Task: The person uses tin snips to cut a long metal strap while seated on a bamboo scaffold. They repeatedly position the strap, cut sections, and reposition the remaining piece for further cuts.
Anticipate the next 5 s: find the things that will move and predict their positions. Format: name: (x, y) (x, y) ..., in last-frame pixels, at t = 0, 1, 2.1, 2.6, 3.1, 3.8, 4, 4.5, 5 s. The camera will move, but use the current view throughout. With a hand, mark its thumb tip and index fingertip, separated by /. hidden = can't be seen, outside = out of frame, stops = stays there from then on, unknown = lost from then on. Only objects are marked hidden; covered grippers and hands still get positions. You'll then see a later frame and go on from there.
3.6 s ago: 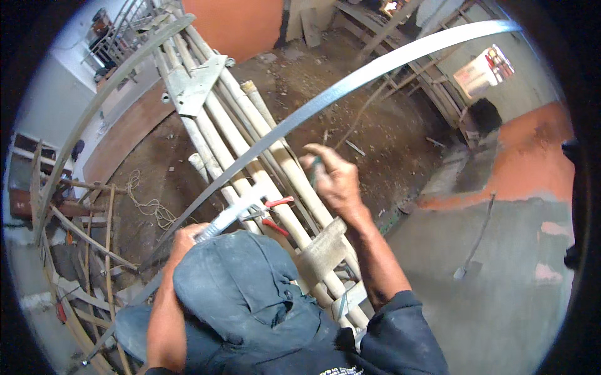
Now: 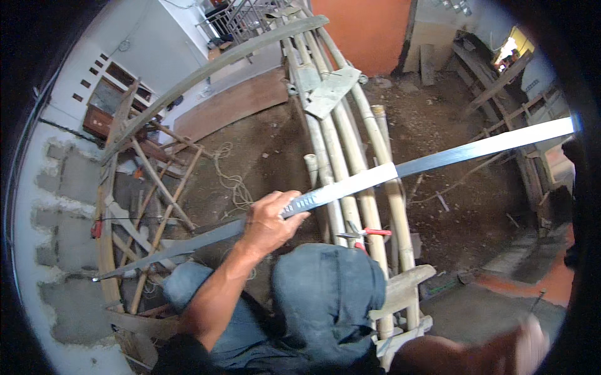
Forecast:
long silver metal strap: (235, 228) (257, 226) (260, 228) (256, 231) (254, 228) (244, 228) (243, 230) (245, 236) (244, 235)
red-handled tin snips: (362, 235) (359, 238) (383, 242) (380, 240) (379, 237) (385, 242) (383, 243) (383, 243) (379, 238)
left hand: (305, 214)/(299, 194) (348, 200)/(334, 191) (356, 208)/(340, 203) (355, 207)/(340, 202) (355, 205)/(339, 199) (352, 205)/(338, 197) (353, 208)/(339, 201) stops
right hand: (519, 289)/(533, 270) (363, 244)/(370, 238) (379, 251)/(383, 238) (374, 249)/(379, 237) (374, 240)/(378, 242) (375, 251)/(380, 249) (374, 250)/(378, 248) (373, 251)/(379, 248) (369, 249)/(375, 243)

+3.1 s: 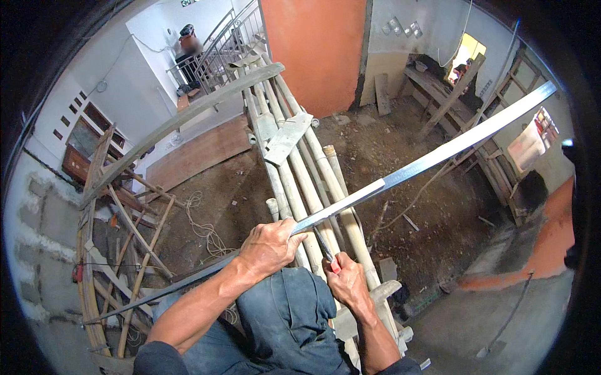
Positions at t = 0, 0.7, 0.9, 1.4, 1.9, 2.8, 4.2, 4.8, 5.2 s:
right hand: (329, 264)/(334, 266) (332, 273)/(338, 272) (331, 273)/(336, 271) (329, 274)/(336, 271) (326, 272)/(332, 267) (330, 265)/(335, 266) (319, 261)/(329, 264) (322, 265)/(333, 266) (338, 276)/(345, 271)

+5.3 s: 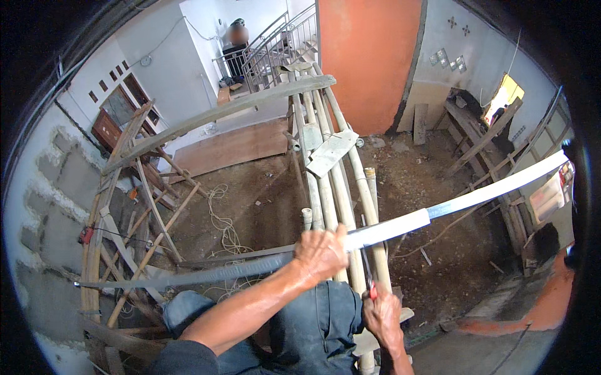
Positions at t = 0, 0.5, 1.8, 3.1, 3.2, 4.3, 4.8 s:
red-handled tin snips: (371, 284) (371, 284) (369, 276) (360, 270) (360, 270) (356, 275) (354, 269)
right hand: (365, 302)/(370, 298) (365, 298)/(370, 299) (366, 290)/(369, 291) (355, 277)/(358, 282) (354, 275)/(358, 281) (351, 284)/(358, 293) (349, 277)/(357, 286)

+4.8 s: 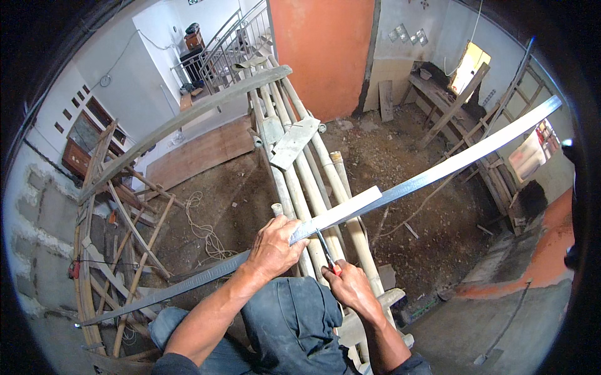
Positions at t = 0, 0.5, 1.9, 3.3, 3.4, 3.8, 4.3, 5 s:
long silver metal strap: (227, 266) (225, 268) (223, 275) (215, 262) (218, 261) (213, 284) (204, 286) (213, 280)
red-handled tin snips: (330, 260) (332, 258) (329, 255) (396, 277) (398, 273) (366, 195) (336, 230) (333, 229)
left hand: (306, 242)/(301, 225) (305, 242)/(299, 224) (307, 246)/(304, 231) (294, 234)/(289, 219) (296, 235)/(291, 220) (299, 263)/(296, 242) (288, 264)/(280, 248) (295, 254)/(292, 239)
right hand: (325, 270)/(336, 277) (328, 272)/(340, 277) (326, 263)/(333, 267) (377, 280)/(379, 284) (378, 270)/(380, 274) (353, 185)/(343, 195) (332, 220)/(318, 222) (330, 220)/(320, 225)

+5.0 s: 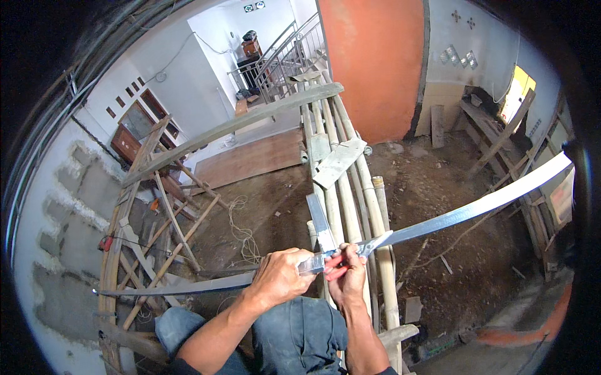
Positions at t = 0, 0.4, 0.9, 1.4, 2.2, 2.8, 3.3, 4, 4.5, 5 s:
long silver metal strap: (230, 281) (232, 283) (233, 285) (234, 277) (229, 278) (228, 277) (230, 272) (226, 271) (211, 270) (188, 255)
red-handled tin snips: (357, 255) (356, 254) (351, 250) (344, 243) (347, 247) (361, 257) (320, 270) (317, 262) (309, 256) (291, 232)
left hand: (313, 272)/(313, 258) (314, 275)/(309, 266) (312, 277)/(310, 265) (311, 267)/(305, 252) (301, 268)/(301, 251) (308, 270)/(306, 255) (307, 260)/(305, 244) (305, 256)/(303, 246) (292, 250)/(290, 241) (275, 227)/(269, 217)
right hand: (356, 245)/(345, 248) (355, 246)/(338, 252) (348, 244)/(325, 252) (319, 262)/(313, 255) (333, 272)/(326, 260) (337, 278)/(338, 260) (319, 297)/(312, 272) (323, 294)/(309, 267) (313, 289)/(305, 270) (301, 260)/(292, 249)

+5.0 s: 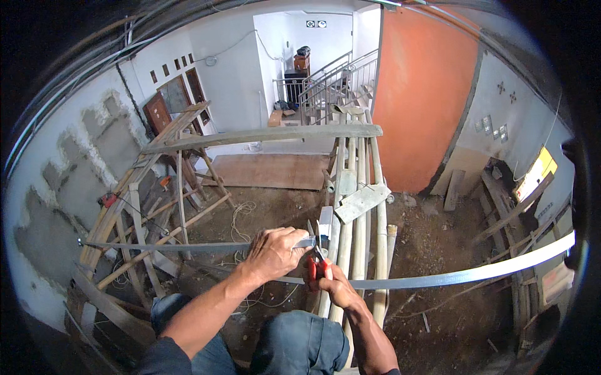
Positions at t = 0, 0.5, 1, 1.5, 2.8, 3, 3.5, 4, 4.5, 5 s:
long silver metal strap: (214, 247) (169, 248) (156, 261) (161, 265) stops
red-handled tin snips: (316, 255) (363, 235) (307, 268) (287, 290) (283, 288) (284, 288) (287, 289) (287, 290) (298, 291) (289, 289)
left hand: (308, 247)/(305, 237) (245, 252)/(247, 235) (234, 279)/(235, 265) (239, 289)/(237, 268) (240, 287)/(235, 278) (241, 286)/(236, 278) (242, 287)/(239, 276) (245, 288)/(242, 270) (239, 278)/(234, 266) (245, 288)/(241, 276)
right hand: (318, 282)/(312, 270) (344, 254)/(352, 233) (300, 279)/(308, 273) (290, 298)/(292, 284) (284, 294)/(292, 286) (285, 294)/(293, 287) (288, 297)/(297, 290) (287, 298)/(301, 294) (303, 298)/(308, 284) (293, 297)/(296, 282)

